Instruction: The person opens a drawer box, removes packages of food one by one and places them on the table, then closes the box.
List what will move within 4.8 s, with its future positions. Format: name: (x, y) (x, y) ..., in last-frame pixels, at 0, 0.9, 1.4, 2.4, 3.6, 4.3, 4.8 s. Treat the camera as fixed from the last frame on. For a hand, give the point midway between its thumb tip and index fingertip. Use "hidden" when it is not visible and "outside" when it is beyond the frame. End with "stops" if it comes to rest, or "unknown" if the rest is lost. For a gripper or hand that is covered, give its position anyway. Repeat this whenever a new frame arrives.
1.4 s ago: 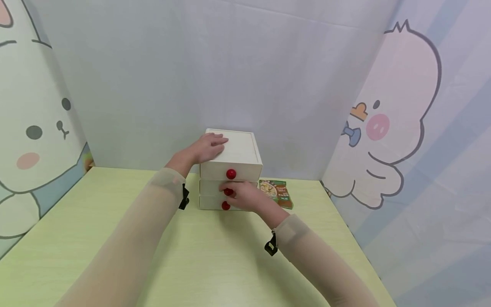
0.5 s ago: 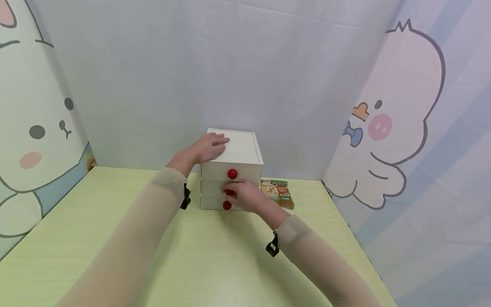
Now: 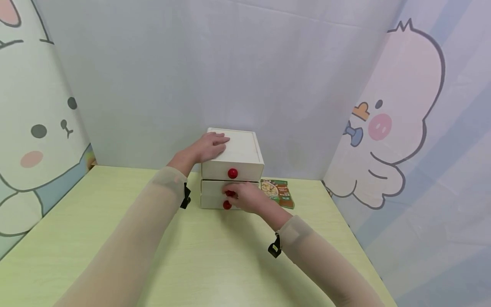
white drawer with red knob: (226, 188) (226, 193) (227, 195) (228, 199) (228, 202) (228, 205) (229, 207)
right hand: (225, 198) (224, 205) (223, 209) (224, 216) (224, 223) (225, 229) (225, 233)

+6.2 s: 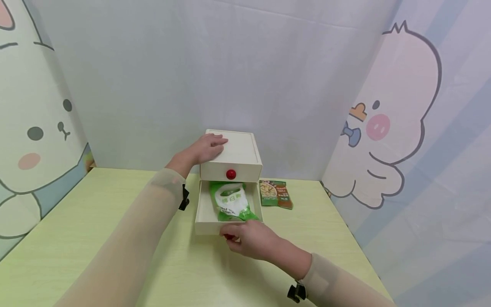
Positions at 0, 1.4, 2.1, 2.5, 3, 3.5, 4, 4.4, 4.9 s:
green and white food packet: (232, 201) (232, 201) (232, 201) (232, 201) (228, 206) (226, 202) (246, 198) (278, 192) (300, 182)
right hand: (224, 243) (225, 253) (224, 210) (221, 209) (223, 214) (235, 210) (257, 204) (293, 195) (308, 186)

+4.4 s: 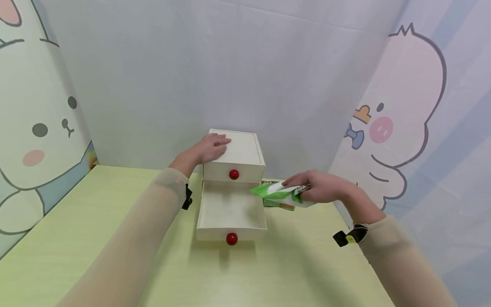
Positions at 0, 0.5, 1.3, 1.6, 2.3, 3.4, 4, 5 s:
green and white food packet: (281, 194) (303, 184) (306, 194) (305, 193) (303, 192) (311, 195) stops
right hand: (295, 196) (310, 187) (314, 199) (313, 198) (305, 189) (253, 213) (239, 236) (229, 250)

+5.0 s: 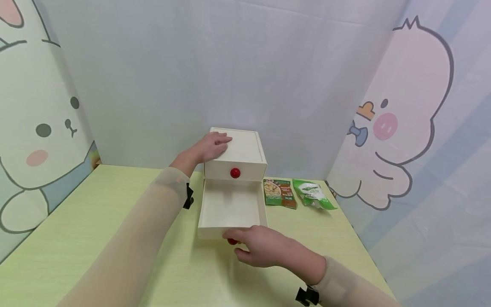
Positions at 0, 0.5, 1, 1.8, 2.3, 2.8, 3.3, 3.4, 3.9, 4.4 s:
white drawer with red knob: (232, 212) (233, 210) (232, 208) (232, 203) (232, 199) (232, 197) (232, 195) (232, 194) (231, 192) (229, 190)
right hand: (229, 250) (230, 244) (230, 239) (227, 228) (227, 222) (226, 217) (226, 211) (226, 210) (226, 206) (226, 202)

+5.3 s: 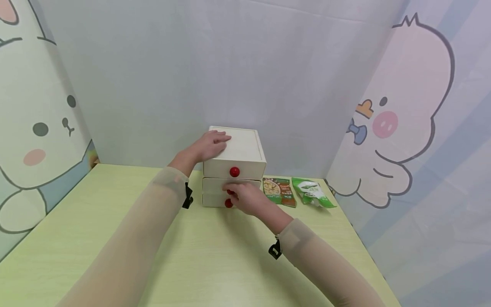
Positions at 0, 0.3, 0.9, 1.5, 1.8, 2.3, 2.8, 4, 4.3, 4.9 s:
right hand: (225, 195) (225, 195) (225, 195) (225, 206) (227, 210) (225, 209) (226, 209) (226, 214) (228, 216) (226, 224)

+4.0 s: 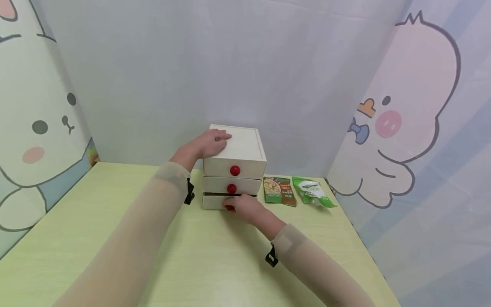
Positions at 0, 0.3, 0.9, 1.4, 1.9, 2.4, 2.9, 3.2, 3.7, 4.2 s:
white drawer with red knob: (227, 202) (227, 203) (227, 207) (227, 211) (227, 211) (227, 211) (227, 212) (227, 213) (227, 215) (227, 218)
right hand: (226, 213) (228, 215) (226, 223) (227, 230) (227, 229) (227, 229) (227, 231) (226, 235) (226, 239) (225, 244)

